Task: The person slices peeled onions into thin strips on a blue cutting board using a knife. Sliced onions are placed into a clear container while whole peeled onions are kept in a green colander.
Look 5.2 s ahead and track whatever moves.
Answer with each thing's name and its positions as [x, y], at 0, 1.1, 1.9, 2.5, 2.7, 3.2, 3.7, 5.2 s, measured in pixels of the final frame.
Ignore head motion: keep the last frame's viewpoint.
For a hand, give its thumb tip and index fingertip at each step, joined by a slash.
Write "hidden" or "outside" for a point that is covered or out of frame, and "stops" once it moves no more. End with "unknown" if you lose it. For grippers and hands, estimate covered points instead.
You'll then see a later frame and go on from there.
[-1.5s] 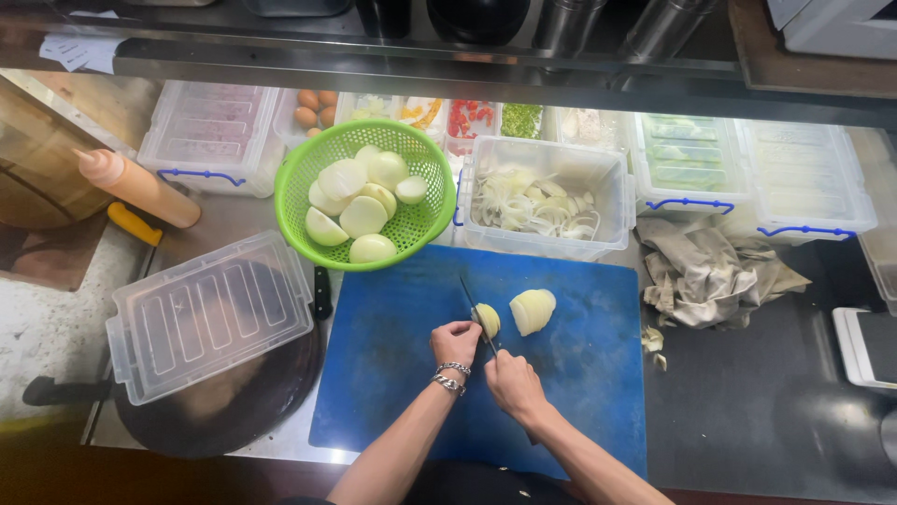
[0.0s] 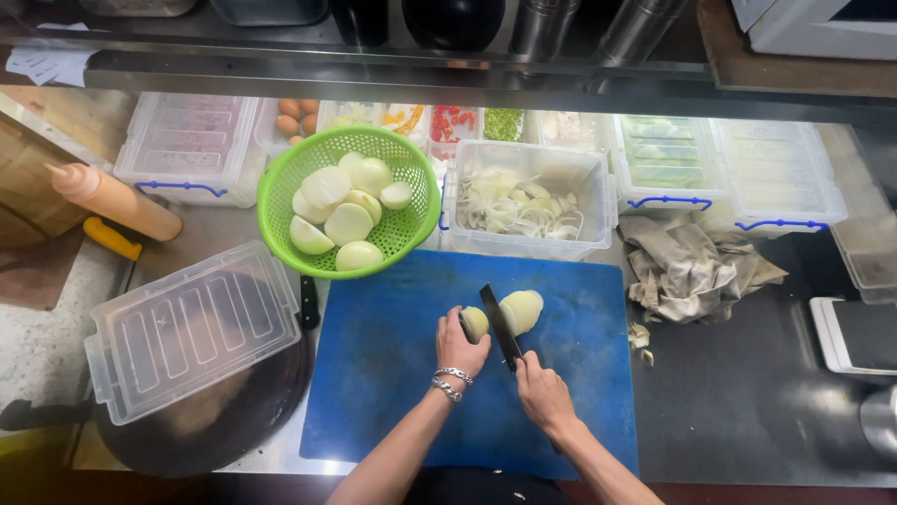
black-bladed kitchen knife: [516, 359] [578, 269] [583, 366] [573, 359] [565, 359] [545, 361] [602, 279] [597, 290]
small sliced onion piece: [474, 324] [509, 191] hidden hidden hidden hidden hidden hidden
large sliced onion piece: [521, 310] [521, 310] [521, 310] [520, 311] [523, 310] [526, 308] [536, 306] [558, 220]
left hand: [486, 335]/[461, 307] [512, 219]/[487, 161] [488, 324]/[492, 306] [527, 339]/[496, 288] [535, 330]/[507, 289] [526, 325]/[512, 326] [568, 224]/[533, 194] [573, 234]/[544, 214]
right hand: [518, 363]/[526, 373] [573, 266]/[583, 277] [585, 365]/[588, 388] [575, 368]/[578, 381] [568, 364]/[571, 375] [550, 375]/[556, 385] [604, 293]/[605, 305] [596, 298]/[601, 306]

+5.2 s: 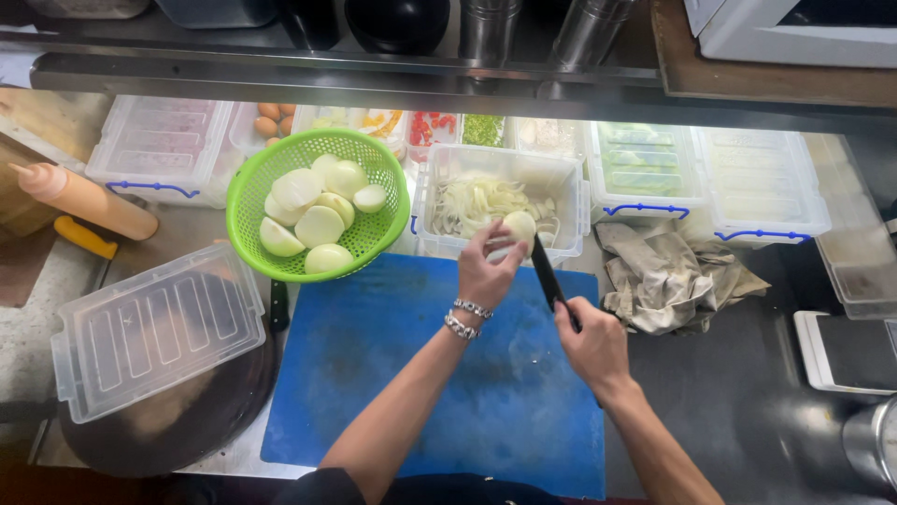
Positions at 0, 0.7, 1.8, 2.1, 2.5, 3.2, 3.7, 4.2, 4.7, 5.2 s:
black-bladed kitchen knife: [556, 300] [576, 322] [558, 339] [547, 360] [536, 353] [508, 333] [513, 327] [508, 326] [559, 337] [626, 336]
peeled onion half: [328, 260] hidden [424, 271] [466, 307] [469, 324] [485, 348] [477, 322] [493, 325] [513, 367] [471, 315]
left hand: [529, 243]/[503, 221] [348, 240]/[331, 228] [395, 241]/[444, 255] [448, 291]/[477, 292] [454, 288]/[487, 314] [495, 312]/[503, 333] [466, 287]/[495, 309] [482, 293]/[510, 330] [528, 337]/[530, 370] [477, 332]/[477, 297]
right hand: [554, 308]/[561, 317] [577, 319]/[576, 343] [553, 349]/[560, 364] [544, 365]/[548, 378] [534, 352]/[555, 378] [506, 333]/[520, 362] [527, 334]/[524, 361] [516, 336]/[526, 370] [536, 357]/[540, 363] [609, 337]/[611, 368]

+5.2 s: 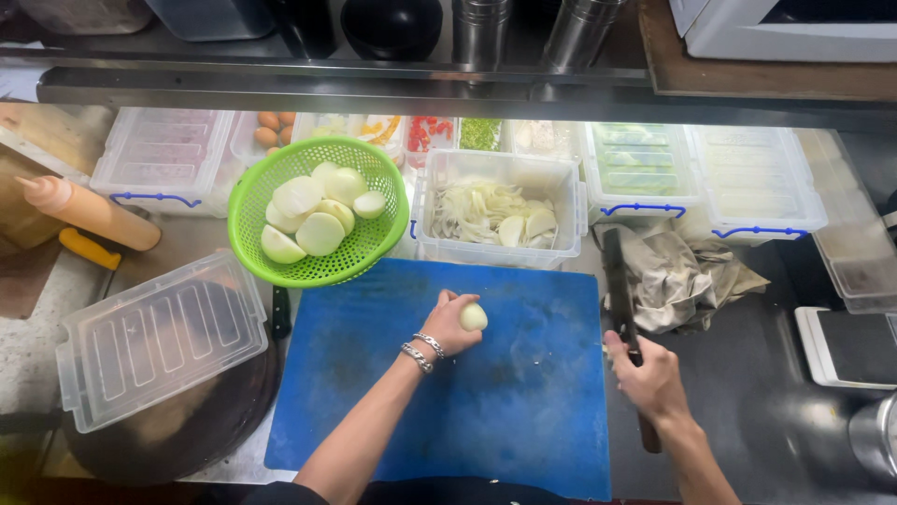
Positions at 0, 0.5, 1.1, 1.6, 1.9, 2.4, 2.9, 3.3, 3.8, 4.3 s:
black-bladed kitchen knife: [626, 334] [501, 341] [494, 340] [500, 348] [501, 353] [491, 337] [485, 335] [496, 346] [480, 332] [492, 350]
left hand: [478, 334]/[478, 299] [441, 346]/[472, 324] [439, 340]/[473, 326] [445, 341]/[471, 325] [444, 340]/[472, 325] [447, 343]/[473, 325] stops
right hand: [609, 335]/[612, 366] [501, 352]/[511, 363] [503, 358]/[505, 365] [502, 359]/[511, 367] [505, 366]/[513, 380] [496, 350]/[502, 358] [491, 349]/[497, 355] [498, 360]/[505, 368] [485, 343]/[492, 349] [496, 364]/[503, 374]

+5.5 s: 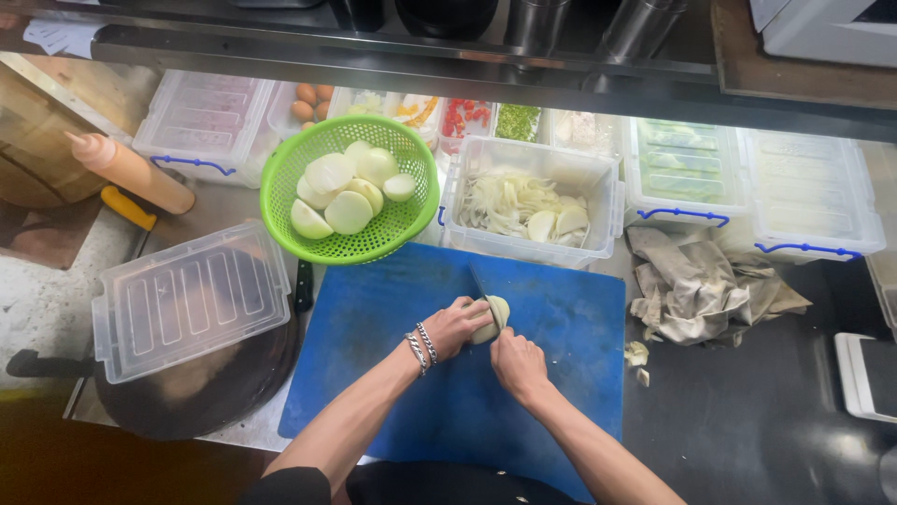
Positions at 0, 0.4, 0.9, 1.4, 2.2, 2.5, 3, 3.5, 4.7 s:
black-bladed kitchen knife: [500, 330] [513, 354] [501, 331] [512, 350] [510, 358] [498, 334] [509, 356] [496, 331] [507, 358]
right hand: [500, 340]/[507, 346] [517, 369]/[523, 382] [501, 341]/[508, 345] [513, 366]/[519, 376] [514, 372]/[519, 388] [498, 344]/[503, 350] [512, 372]/[519, 384] [497, 342]/[502, 345] [507, 371]/[515, 382]

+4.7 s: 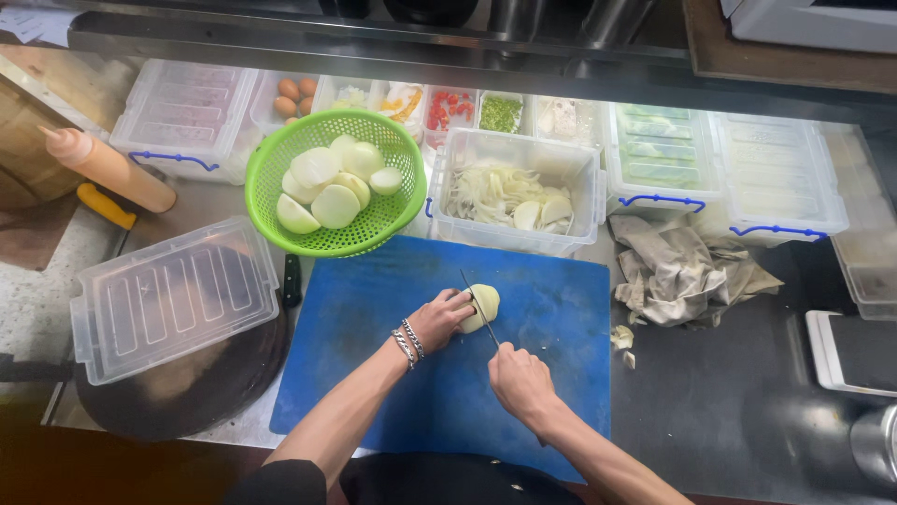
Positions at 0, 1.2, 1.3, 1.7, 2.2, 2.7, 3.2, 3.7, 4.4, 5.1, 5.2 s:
black-bladed kitchen knife: [498, 345] [485, 328] [484, 326] [495, 344] [482, 326] [488, 335] [482, 325] [496, 349] [482, 326] stops
right hand: [499, 357]/[507, 368] [486, 342]/[493, 350] [485, 338]/[492, 344] [500, 357]/[505, 370] [483, 338]/[488, 348] [488, 349]/[497, 358] [483, 337]/[489, 344] [501, 363]/[507, 377] [485, 339]/[491, 349] [479, 334]/[486, 339] [481, 336]/[488, 342]

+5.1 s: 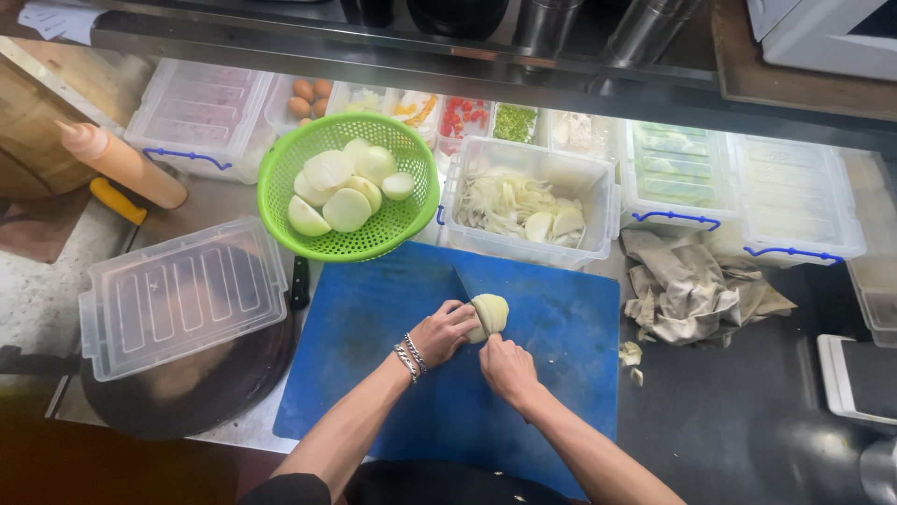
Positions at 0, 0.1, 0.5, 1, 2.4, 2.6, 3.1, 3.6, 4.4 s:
black-bladed kitchen knife: [488, 334] [489, 336] [499, 353] [483, 333] [487, 347] [485, 341] [485, 342] [497, 365] [485, 347]
right hand: [488, 347]/[495, 352] [490, 349]/[497, 355] [501, 368]/[508, 379] [484, 345]/[491, 353] [488, 359]/[494, 369] [485, 352]/[489, 362] [484, 352]/[490, 360] [500, 379]/[505, 394] [486, 358]/[491, 369]

